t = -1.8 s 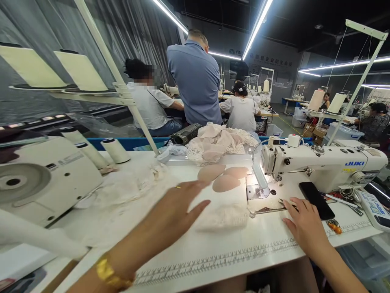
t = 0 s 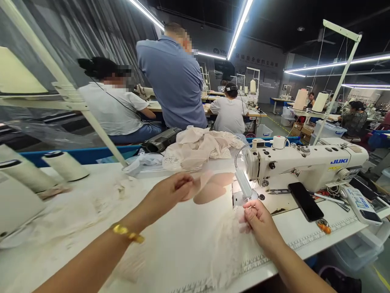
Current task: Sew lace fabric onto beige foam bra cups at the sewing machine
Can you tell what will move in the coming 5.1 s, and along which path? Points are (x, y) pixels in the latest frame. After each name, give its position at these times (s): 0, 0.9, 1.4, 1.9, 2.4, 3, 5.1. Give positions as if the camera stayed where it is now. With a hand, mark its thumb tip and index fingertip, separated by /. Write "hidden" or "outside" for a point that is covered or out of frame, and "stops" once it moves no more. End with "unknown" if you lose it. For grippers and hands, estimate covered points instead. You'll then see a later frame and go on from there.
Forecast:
pale lace fabric piece: (230, 243) (241, 283) (220, 210) (234, 213) (233, 214) (240, 209) (218, 239)
beige foam bra cup: (194, 186) (211, 288) (227, 218) (242, 213) (244, 212) (248, 211) (228, 246)
left hand: (198, 181)/(195, 189) (235, 277)/(239, 255) (223, 232)/(223, 240) (231, 218)/(236, 228) (237, 219)/(245, 221) (244, 203)/(248, 208) (215, 244)/(233, 243)
right hand: (244, 206)/(243, 210) (237, 255)/(223, 244) (240, 219)/(237, 229) (254, 216)/(248, 223) (255, 216)/(246, 221) (259, 209)/(253, 212) (240, 252)/(246, 223)

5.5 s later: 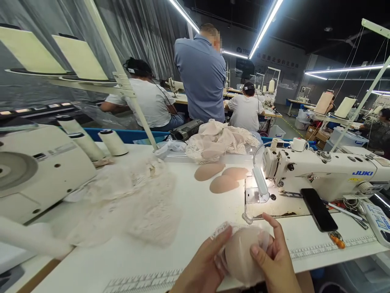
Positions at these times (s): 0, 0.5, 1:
pale lace fabric piece: (241, 251) (243, 250) (243, 229)
beige foam bra cup: (245, 255) (247, 251) (250, 235)
left hand: (233, 223)/(240, 218) (240, 221)/(242, 220) (250, 248)/(258, 231)
right hand: (253, 244)/(263, 215) (255, 240)/(262, 215) (259, 245)/(264, 207)

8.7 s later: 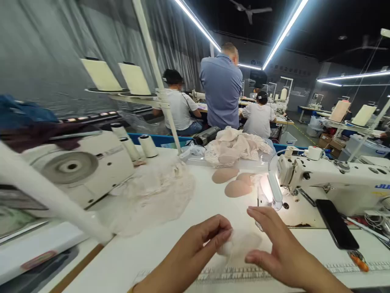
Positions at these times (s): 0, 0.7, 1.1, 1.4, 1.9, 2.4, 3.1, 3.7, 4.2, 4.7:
pale lace fabric piece: (239, 247) (250, 246) (252, 245) (253, 243) (254, 245) (264, 266) (249, 206) (254, 210) stops
beige foam bra cup: (238, 189) (238, 189) (243, 191) (243, 191) (241, 203) (270, 253) (261, 212) (268, 212) stops
beige foam bra cup: hidden hidden hidden hidden (243, 212) (244, 198) stops
left hand: (231, 228)/(227, 243) (236, 202)/(240, 195) (234, 195)/(234, 201) (234, 196)/(234, 202) (244, 193)/(239, 203) (263, 240)/(258, 249) (249, 226)/(251, 233) (257, 213)/(259, 222) (262, 212)/(263, 220) (264, 209)/(268, 217)
right hand: (250, 251)/(248, 219) (261, 211)/(265, 222) (263, 207)/(266, 215) (264, 208)/(268, 215) (267, 208)/(270, 213) (273, 240)/(271, 223) (266, 218)/(265, 227) (277, 215)/(271, 222) (276, 219)/(270, 226) (280, 217)/(275, 221)

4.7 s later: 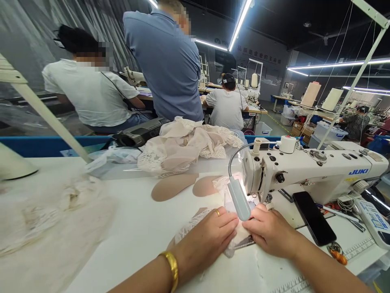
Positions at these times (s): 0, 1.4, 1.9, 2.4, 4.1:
pale lace fabric piece: (222, 226) (227, 218) (207, 267) outside (255, 263)
beige foam bra cup: (240, 231) (240, 228) (225, 267) outside (251, 260)
right hand: (255, 228)/(248, 235) (256, 221)/(249, 226) (232, 263)/(239, 229) (250, 263)/(246, 226) (256, 243)/(247, 251)

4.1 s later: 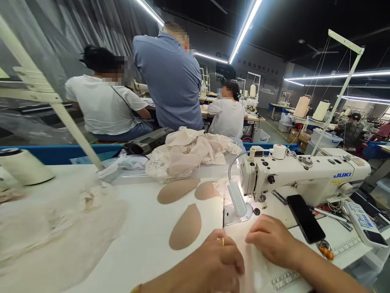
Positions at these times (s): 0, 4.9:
pale lace fabric piece: (250, 256) (242, 225)
beige foam bra cup: (247, 252) (248, 226)
right hand: (251, 240)/(244, 247) (258, 211)/(253, 212)

